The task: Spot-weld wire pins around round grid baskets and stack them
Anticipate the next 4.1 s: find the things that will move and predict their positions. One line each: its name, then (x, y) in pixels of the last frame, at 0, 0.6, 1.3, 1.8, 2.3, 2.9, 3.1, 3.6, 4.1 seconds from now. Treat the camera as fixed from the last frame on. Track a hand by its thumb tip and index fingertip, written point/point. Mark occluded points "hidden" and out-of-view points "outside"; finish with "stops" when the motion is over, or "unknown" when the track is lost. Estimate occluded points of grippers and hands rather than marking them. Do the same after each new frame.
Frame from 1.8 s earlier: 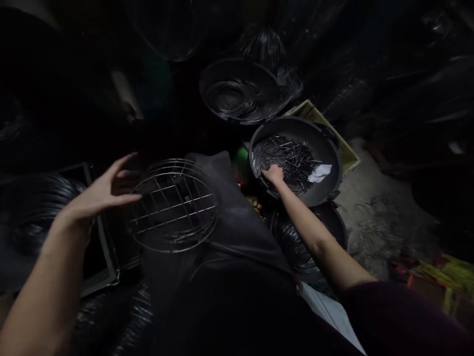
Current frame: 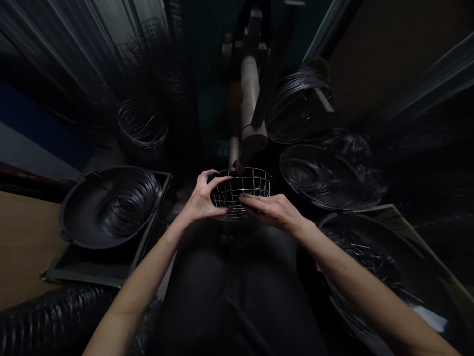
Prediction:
round wire grid basket: (240, 193) (237, 191) (237, 187) (233, 180) (230, 178) (221, 199) (229, 202) (239, 209) (240, 198)
left hand: (226, 209)/(229, 178) (226, 201)/(226, 172) (226, 190)/(225, 162) (226, 175)/(222, 150) (209, 190)/(187, 164) (211, 215)/(188, 175) (221, 218)/(207, 183) (231, 224)/(235, 199) (231, 208)/(231, 182)
right hand: (249, 208)/(238, 200) (247, 200)/(238, 193) (251, 183)/(255, 187) (249, 169)/(252, 168) (333, 286)/(333, 286) (352, 283)/(353, 281) (345, 257)/(345, 253) (242, 217)/(242, 213) (246, 206)/(237, 199)

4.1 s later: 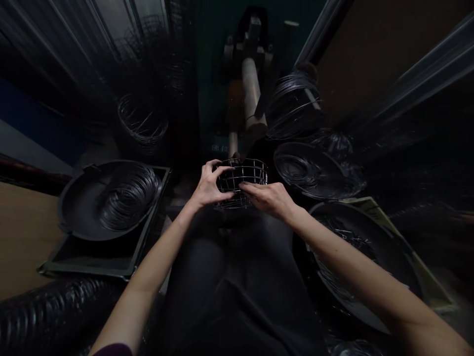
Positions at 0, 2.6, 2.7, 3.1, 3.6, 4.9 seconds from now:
round wire grid basket: (241, 184) (220, 182) (223, 186) (237, 188) (238, 190) (234, 169)
left hand: (232, 194)/(232, 170) (210, 195)/(193, 162) (214, 199)/(196, 166) (228, 203)/(228, 181) (229, 203)/(230, 179) (229, 171)/(229, 148)
right hand: (246, 191)/(238, 185) (342, 258)/(337, 253) (343, 248)/(342, 244) (274, 216)/(272, 201) (245, 201)/(236, 192) (250, 165)/(251, 165)

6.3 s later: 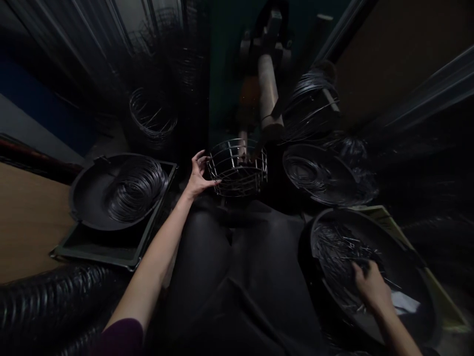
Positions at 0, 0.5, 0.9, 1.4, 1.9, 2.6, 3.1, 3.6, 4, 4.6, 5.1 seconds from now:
round wire grid basket: (237, 168) (243, 185) (245, 183) (249, 180) (245, 180) (243, 169) (242, 166) (237, 177) (246, 181) stops
left hand: (222, 183)/(204, 151) (232, 196)/(238, 171) (234, 196)/(239, 171) (237, 191)/(241, 166) (237, 188)/(240, 163) (238, 169)/(239, 147) (224, 178)/(209, 152) (229, 186)/(216, 153) (238, 191)/(237, 165) (242, 191)/(244, 169) (242, 186)/(243, 163)
right hand: (349, 257)/(350, 253) (247, 190)/(245, 186) (255, 200)/(250, 197) (258, 190)/(247, 181) (254, 186)/(246, 178) (259, 162)/(258, 163) (329, 279)/(335, 284) (344, 257)/(337, 258) (288, 208)/(285, 206) (254, 193)/(246, 183) (253, 185)/(246, 177)

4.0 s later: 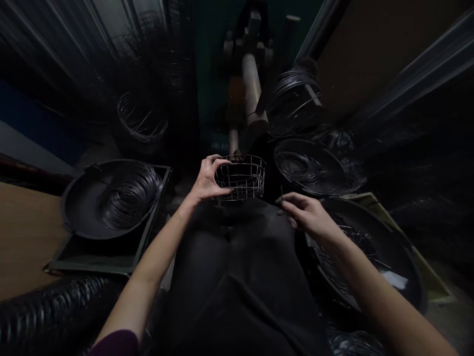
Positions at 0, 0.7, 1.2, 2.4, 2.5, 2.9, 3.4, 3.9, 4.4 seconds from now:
round wire grid basket: (238, 179) (242, 179) (240, 176) (234, 165) (233, 164) (228, 169) (233, 177) (240, 180) (241, 176)
left hand: (231, 190)/(229, 164) (235, 189)/(235, 167) (234, 184)/(234, 161) (217, 182)/(204, 152) (217, 178)/(200, 153) (213, 180)/(196, 149) (222, 188)/(217, 160) (229, 192)/(235, 171) (230, 186)/(234, 163)
right hand: (279, 201)/(277, 200) (247, 190)/(239, 180) (245, 182)/(238, 175) unknown

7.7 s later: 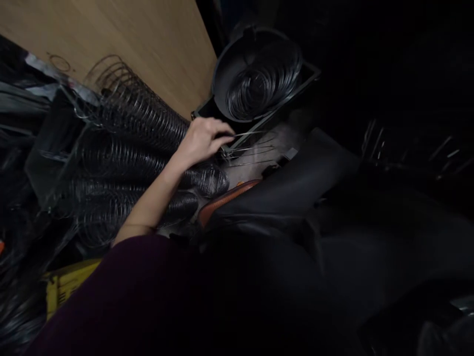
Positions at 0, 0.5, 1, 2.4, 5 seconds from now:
round wire grid basket: (252, 146) hidden hidden (412, 196) (434, 186)
left hand: (236, 139)/(235, 139) (211, 190)/(209, 185) (262, 151)/(262, 148) (378, 135)/(395, 125) (218, 35)/(222, 43)

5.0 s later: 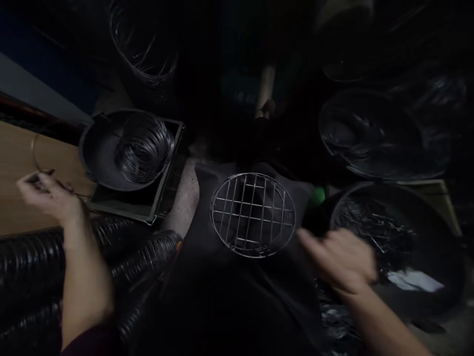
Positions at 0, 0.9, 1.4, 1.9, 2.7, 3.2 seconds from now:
thin wire ring: (59, 158) (250, 215) (251, 213) stops
short wire pin: hidden (321, 218) (291, 228) (289, 229) (282, 242) hidden
left hand: (44, 172)/(56, 172) (235, 172)/(239, 170) (234, 180)/(242, 169) (231, 179)/(237, 170) (226, 173)/(230, 168) (233, 184)/(236, 168)
right hand: (298, 227)/(292, 233) (320, 225)/(311, 214) (286, 226)/(288, 212) (282, 226)/(284, 215) (263, 249)/(280, 231) (294, 227)/(296, 211)

